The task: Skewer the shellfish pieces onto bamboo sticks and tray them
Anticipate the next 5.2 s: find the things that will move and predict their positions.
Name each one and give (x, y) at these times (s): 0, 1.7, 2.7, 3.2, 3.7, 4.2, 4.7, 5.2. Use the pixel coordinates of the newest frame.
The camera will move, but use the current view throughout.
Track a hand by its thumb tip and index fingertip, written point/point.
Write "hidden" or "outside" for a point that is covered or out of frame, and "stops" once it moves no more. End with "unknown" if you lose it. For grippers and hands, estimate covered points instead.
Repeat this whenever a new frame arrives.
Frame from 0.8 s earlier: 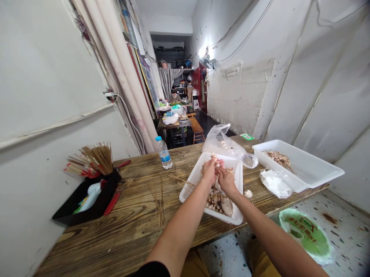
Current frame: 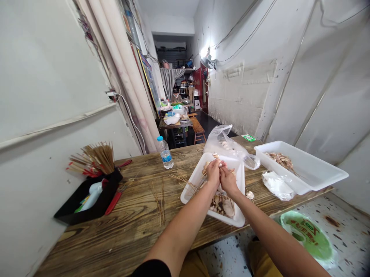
bamboo skewer with shellfish pieces: (217, 160) (242, 162) (237, 160) (219, 167) (215, 169) (215, 170) (216, 170) (218, 172)
left hand: (218, 159)/(221, 160) (218, 166)/(219, 167) (221, 177)/(222, 178) (219, 159)/(218, 158) (215, 156)/(214, 159) stops
right hand: (221, 170)/(217, 173) (238, 166)/(237, 168) (235, 167)/(234, 169) (223, 175)/(223, 178) (221, 182)/(219, 183) stops

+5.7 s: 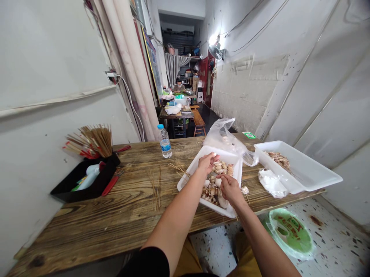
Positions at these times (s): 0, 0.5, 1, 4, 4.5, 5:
bamboo skewer with shellfish pieces: (217, 165) (217, 166) (217, 166) (248, 163) stops
left hand: (215, 152)/(214, 154) (216, 152)/(214, 154) (214, 151)/(213, 153) (225, 174)/(225, 174) (229, 176)/(231, 173) (228, 171)/(231, 173)

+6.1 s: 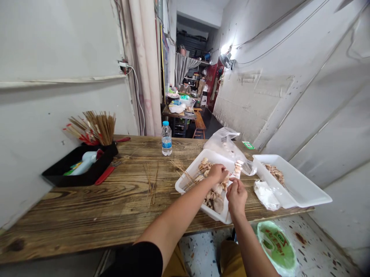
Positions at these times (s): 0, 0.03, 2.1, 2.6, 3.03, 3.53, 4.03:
bamboo skewer with shellfish pieces: (236, 169) (235, 168) (236, 157) (231, 154) (230, 155) (232, 157) (218, 171)
left hand: (227, 173)/(226, 174) (226, 170)/(225, 171) (226, 159)/(226, 161) (222, 161)/(222, 168) (223, 162)/(222, 170) (220, 160)/(220, 164) (216, 156)/(215, 158)

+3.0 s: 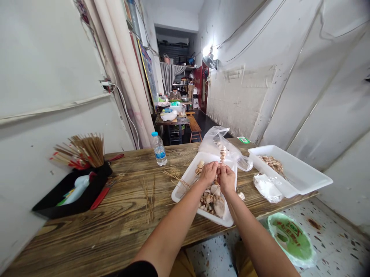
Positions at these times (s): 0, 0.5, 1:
bamboo skewer with shellfish pieces: (223, 155) (224, 156) (213, 173)
left hand: (216, 163)/(218, 171) (213, 161)/(215, 165) (209, 158)/(209, 160)

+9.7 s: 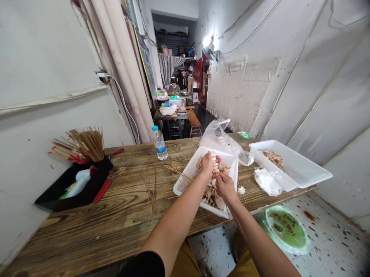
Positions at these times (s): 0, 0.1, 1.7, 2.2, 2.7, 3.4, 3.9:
bamboo skewer with shellfish pieces: (214, 164) (215, 164) (274, 154) stops
bamboo skewer with shellfish pieces: hidden hidden hidden hidden (218, 171) (211, 148) (212, 150)
left hand: (210, 148)/(216, 154) (212, 150)/(217, 156) (219, 164)/(223, 162) (213, 163)/(215, 161) (225, 186)/(219, 185) (214, 152)/(215, 158) (212, 152)/(211, 155)
right hand: (216, 173)/(212, 178) (216, 174)/(211, 178) (282, 150)/(280, 155) (230, 169)/(230, 171) (221, 172)/(222, 168) (211, 159)/(211, 164) (213, 160)/(211, 162)

